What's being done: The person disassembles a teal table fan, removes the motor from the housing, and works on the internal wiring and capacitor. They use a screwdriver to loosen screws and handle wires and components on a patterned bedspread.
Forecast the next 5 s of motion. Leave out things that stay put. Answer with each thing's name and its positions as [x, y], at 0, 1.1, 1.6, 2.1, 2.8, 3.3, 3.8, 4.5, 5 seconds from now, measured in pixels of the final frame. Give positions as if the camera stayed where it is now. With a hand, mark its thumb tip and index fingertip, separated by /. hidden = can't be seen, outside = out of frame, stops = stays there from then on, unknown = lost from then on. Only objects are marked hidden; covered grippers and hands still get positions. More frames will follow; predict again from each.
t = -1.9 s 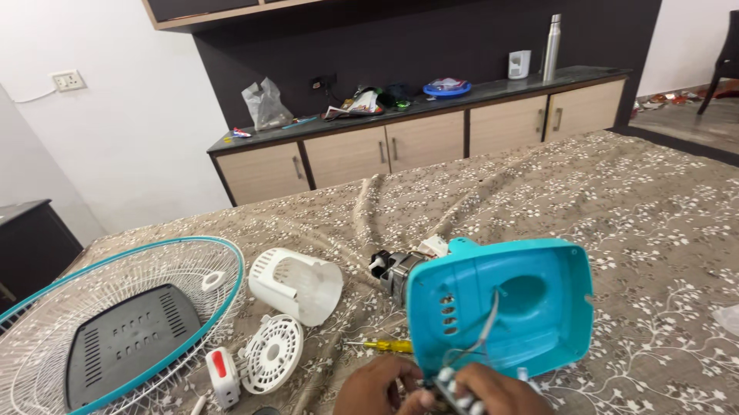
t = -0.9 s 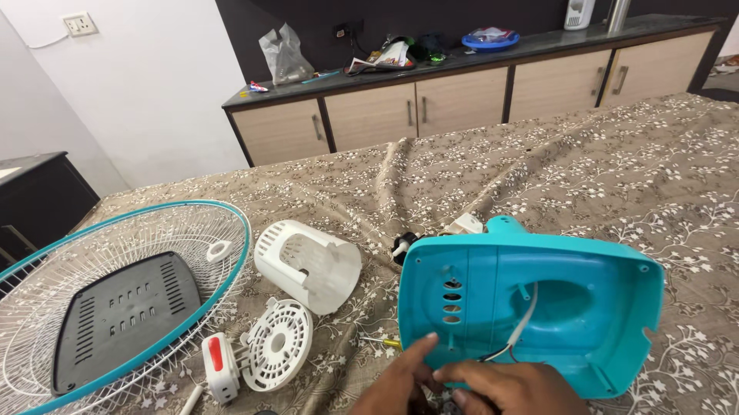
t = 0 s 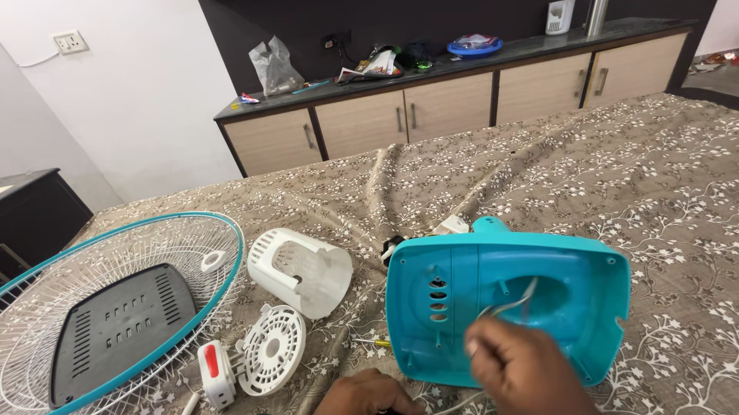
teal fan base with neck: [508, 307] [507, 310] [507, 310] [507, 310] [507, 310] [507, 310] [507, 310] [515, 305] [586, 287]
white push-button switch block: hidden [354, 366] [390, 372] [456, 385] [299, 395] hidden hidden hidden hidden
left hand: [408, 414]/[417, 412] [343, 346]/[361, 337] [394, 380]/[399, 347] [416, 407]/[416, 377] [279, 398]/[256, 373] unknown
right hand: [464, 350]/[465, 349] [461, 359]/[464, 359] [450, 398]/[430, 340] [458, 399]/[437, 381] [442, 403]/[419, 387] outside/[418, 391] [447, 414]/[420, 384] [465, 384]/[434, 346] [479, 344]/[519, 295]

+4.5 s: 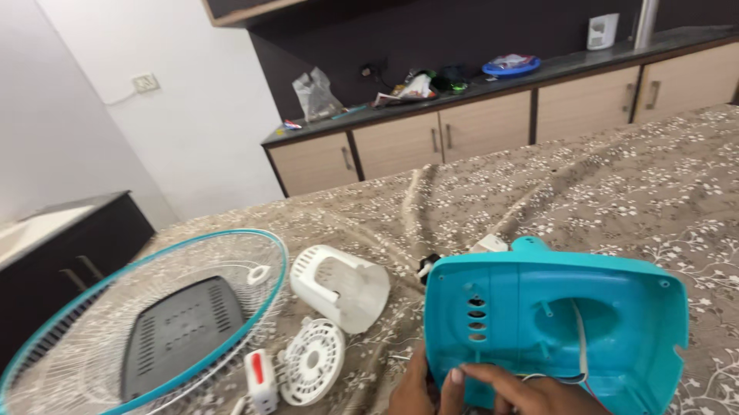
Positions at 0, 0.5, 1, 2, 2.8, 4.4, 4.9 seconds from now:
teal fan base with neck: [554, 329] [634, 312] [650, 304] [729, 230] stops
fan motor with white bracket and cable: [427, 267] [427, 267] [427, 267] [427, 267] [462, 285] [442, 291] [448, 294]
right hand: [503, 409]/[469, 368] [517, 368]/[559, 319] [565, 377]/[580, 307] [582, 356]/[591, 315] [545, 297]/[550, 291] unknown

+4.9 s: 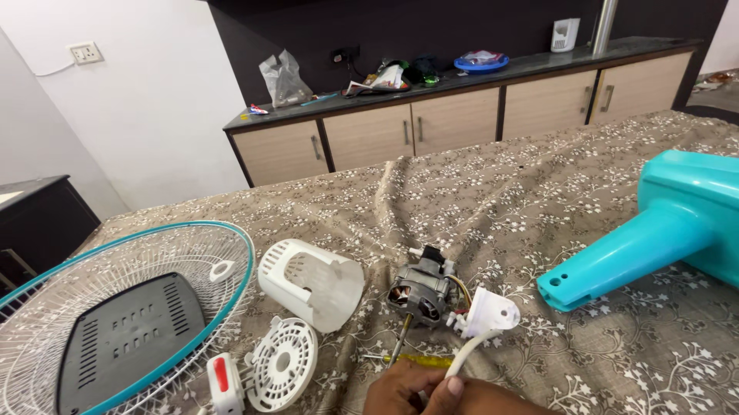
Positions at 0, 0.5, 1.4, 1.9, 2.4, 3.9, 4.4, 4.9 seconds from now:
white cylindrical capacitor: hidden hidden [427, 402] [431, 392] [434, 386] [439, 399] [435, 402] [432, 405]
left hand: [454, 385]/[451, 372] [455, 410]/[467, 399] outside outside outside/[442, 407] [432, 403]/[423, 407] [423, 392]/[418, 410] [416, 376]/[418, 413]

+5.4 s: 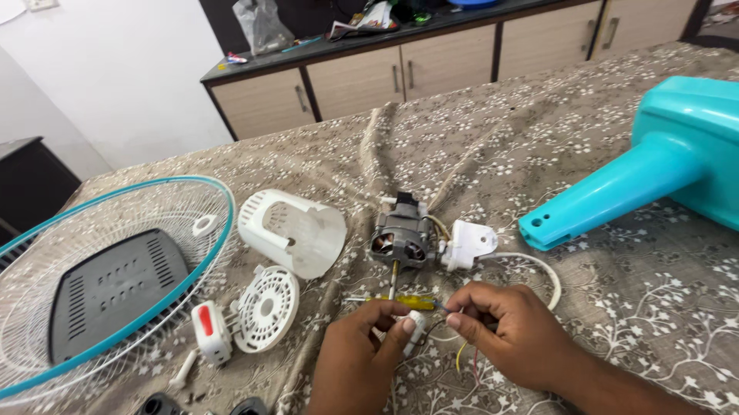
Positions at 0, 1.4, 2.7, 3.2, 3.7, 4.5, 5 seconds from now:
white cylindrical capacitor: [413, 329] [402, 318] [405, 324] [418, 319] [407, 335] [404, 339] [395, 336]
left hand: [411, 324]/[408, 319] [395, 316]/[386, 327] [397, 327]/[387, 338] [411, 323]/[402, 336] [394, 328]/[388, 334] [364, 334]/[367, 333] [362, 308]/[365, 329]
right hand: [451, 321]/[450, 315] outside unknown

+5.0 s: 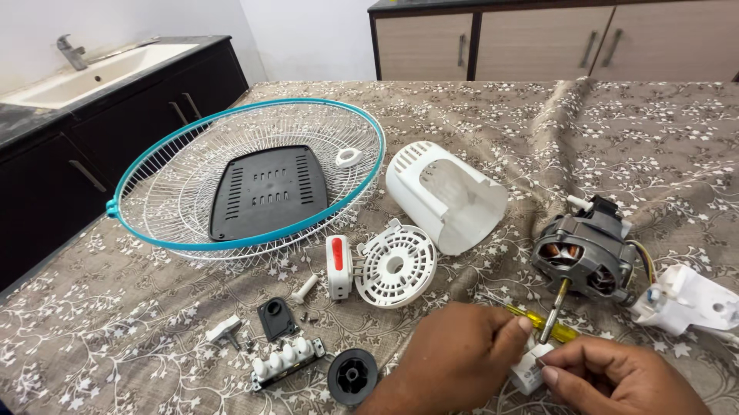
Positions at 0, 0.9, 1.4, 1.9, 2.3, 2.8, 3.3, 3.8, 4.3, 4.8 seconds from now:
white cylindrical capacitor: [530, 369] [544, 360] [532, 383] [534, 376] [538, 367] [538, 369] [542, 373] [537, 370] [544, 372] [539, 376]
left hand: [529, 334]/[514, 354] [542, 346]/[515, 364] [555, 363]/[538, 347] [552, 347]/[530, 349] [547, 330]/[514, 350] [551, 336]/[533, 345] [554, 356]/[543, 345] [555, 353]/[535, 338] [553, 363]/[552, 345] [549, 362]/[528, 350]
right hand: [558, 377]/[556, 368] [554, 390]/[553, 375] [561, 381]/[560, 366] [551, 390]/[554, 364] [568, 389]/[574, 382] [587, 357]/[576, 347] [576, 372]/[563, 347] [566, 381]/[567, 338] [578, 363]/[578, 328] [582, 364]/[584, 330]

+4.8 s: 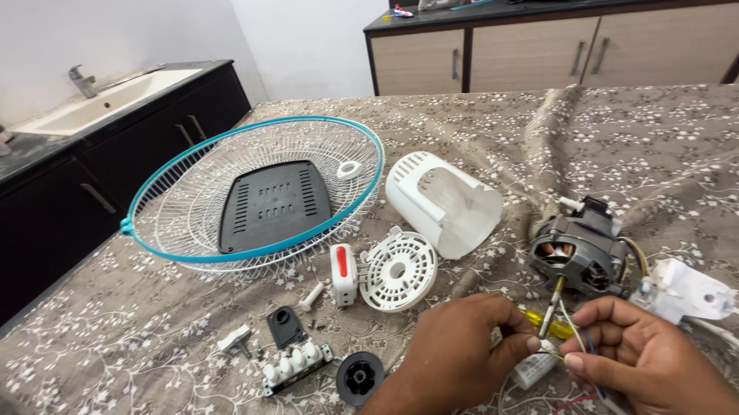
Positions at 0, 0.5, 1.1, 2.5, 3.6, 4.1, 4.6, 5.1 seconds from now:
white cylindrical capacitor: [535, 368] [536, 366] [528, 365] [536, 369] [558, 374] [552, 362] hidden hidden
left hand: [537, 348]/[518, 339] [535, 343]/[517, 344] [540, 335]/[533, 324] [543, 331]/[519, 349] [554, 383]/[542, 368] [561, 371]/[537, 353] [559, 380]/[548, 371] [548, 363]/[533, 374]
right hand: [578, 357]/[579, 324] [572, 359]/[571, 326] [559, 358]/[558, 331] [560, 362]/[553, 336] outside/[566, 349] [611, 360]/[626, 323] [610, 366]/[624, 331] [582, 396]/[584, 375]

